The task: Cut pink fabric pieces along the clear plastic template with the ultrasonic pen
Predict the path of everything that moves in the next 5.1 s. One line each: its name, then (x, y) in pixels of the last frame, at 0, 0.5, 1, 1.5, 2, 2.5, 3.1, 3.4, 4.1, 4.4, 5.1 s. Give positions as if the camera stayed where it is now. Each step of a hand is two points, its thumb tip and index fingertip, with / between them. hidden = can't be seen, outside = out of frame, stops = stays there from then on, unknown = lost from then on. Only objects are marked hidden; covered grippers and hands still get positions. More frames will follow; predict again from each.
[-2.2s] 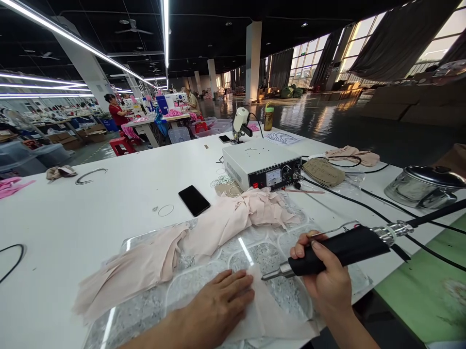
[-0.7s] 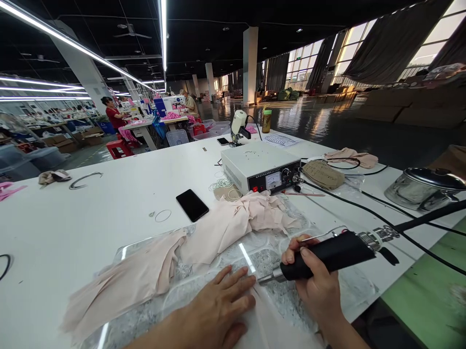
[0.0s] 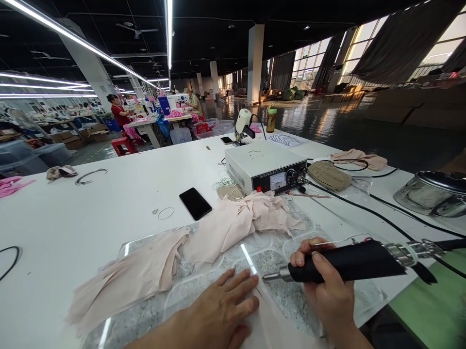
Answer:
black ultrasonic pen: (344, 263) (341, 267) (337, 269) (330, 266) (347, 272) (362, 283) (374, 293) (378, 297) (378, 303) (385, 305) (355, 282)
left hand: (243, 332)/(261, 311) (245, 336)/(259, 311) (249, 338)/(260, 310) (250, 339)/(260, 309) (246, 339)/(261, 300) (256, 329)/(268, 289) (262, 324)/(267, 290) (261, 325)/(269, 294) (266, 335)/(271, 298) stops
right hand: (310, 250)/(313, 247) (307, 253)/(309, 251) (300, 255)/(306, 258) (296, 254)/(300, 254) (309, 258)/(311, 256) (326, 270)/(324, 268) (332, 277)/(328, 276) (338, 282)/(335, 281) (335, 287)/(334, 288) (340, 282)/(339, 278) (312, 265)/(314, 267)

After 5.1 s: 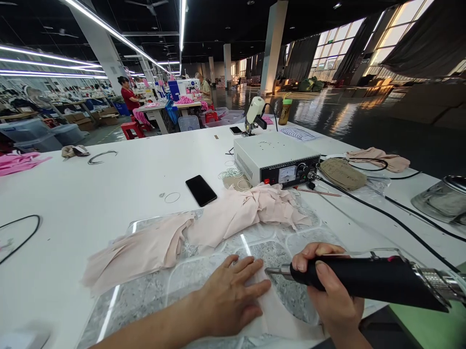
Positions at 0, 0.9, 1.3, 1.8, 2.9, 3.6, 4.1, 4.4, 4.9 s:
black ultrasonic pen: (363, 278) (382, 292) (372, 283) (403, 306) (410, 310) (407, 311) (395, 299) (450, 337) (450, 336)
pale pink fabric piece: (265, 310) (267, 310) (265, 309) (261, 308) (250, 306) (250, 305) (246, 302) (235, 293) (230, 295)
left hand: (262, 316)/(271, 287) (262, 312)/(273, 293) (261, 310)/(272, 290) (257, 306)/(273, 286) (269, 340)/(278, 306) (272, 342)/(280, 309) (266, 337)/(278, 305) (253, 321)/(268, 290) (267, 339)/(274, 307)
right hand: (317, 257)/(319, 260) (330, 270)/(330, 271) (327, 268)/(328, 268) (355, 283)/(352, 281) (365, 291)/(358, 287) (351, 284)/(349, 285) (344, 279)/(343, 280) (382, 300)/(379, 300) (378, 301)/(373, 299)

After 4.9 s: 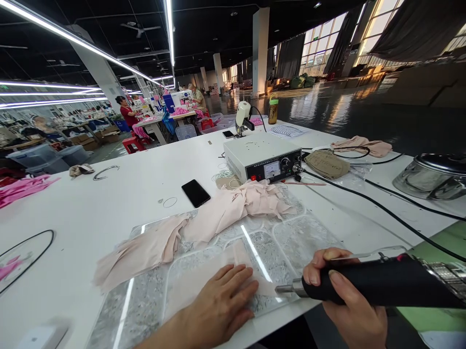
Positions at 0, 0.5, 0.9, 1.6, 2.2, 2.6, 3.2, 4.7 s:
black ultrasonic pen: (379, 283) (378, 281) (371, 283) (371, 282) (367, 286) (358, 281) (348, 275) (327, 255)
left hand: (252, 314)/(258, 287) (259, 316)/(267, 289) (269, 323)/(269, 289) (270, 324)/(266, 287) (272, 329)/(266, 292) (272, 332)/(267, 288) (274, 336)/(266, 290) (274, 343)/(267, 290)
right hand: (331, 266)/(328, 265) (333, 265)/(332, 264) (331, 267)/(332, 265) (332, 268)/(332, 265) (333, 275)/(335, 271) unknown

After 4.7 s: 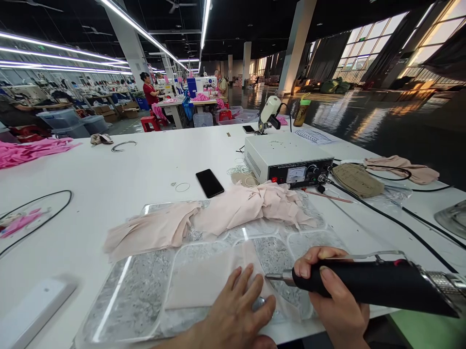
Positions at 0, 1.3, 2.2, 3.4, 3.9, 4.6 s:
black ultrasonic pen: (371, 285) (418, 329) (407, 326) (380, 302) (394, 312) (412, 326)
right hand: (322, 264)/(323, 262) (360, 299)/(358, 299) (364, 298)/(362, 297) (330, 278)/(331, 277) (342, 283)/(343, 284) (351, 292)/(353, 294)

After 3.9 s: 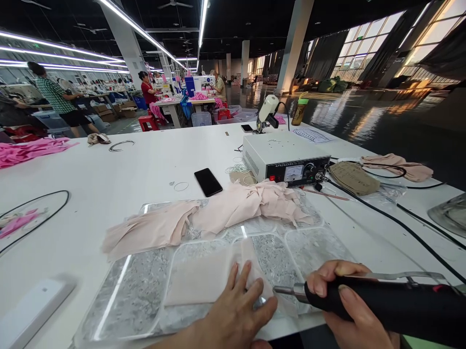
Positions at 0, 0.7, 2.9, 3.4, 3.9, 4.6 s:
black ultrasonic pen: (386, 303) (402, 317) hidden hidden outside (435, 343)
pale pink fabric piece: (217, 276) (216, 276) (139, 268) stops
pale pink fabric piece: hidden hidden (231, 211) (236, 214) (233, 282) (239, 297)
left hand: outside/(277, 300) outside/(278, 300) (232, 209)/(229, 203) (237, 224)/(236, 224) (228, 289)/(231, 293) (257, 275)/(267, 263)
right hand: (336, 277)/(338, 279) (345, 285)/(347, 288) unknown

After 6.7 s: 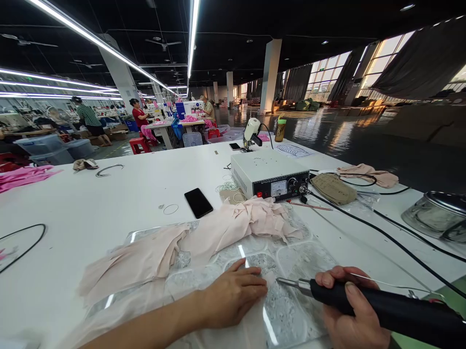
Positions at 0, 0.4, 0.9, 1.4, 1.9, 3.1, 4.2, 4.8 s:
black ultrasonic pen: (384, 309) (383, 308) (384, 309) (383, 307) (379, 303) (365, 290) (366, 293) (350, 288)
pale pink fabric piece: (234, 326) (235, 326) (235, 328) (236, 329) (235, 331) (235, 332) (232, 341) (233, 341)
right hand: (346, 280)/(351, 281) (346, 281)/(347, 278) (349, 282)/(353, 279) (349, 283)/(351, 278) (347, 282)/(350, 277) (323, 266)/(329, 269) (322, 269)/(327, 269) (308, 266)/(313, 271)

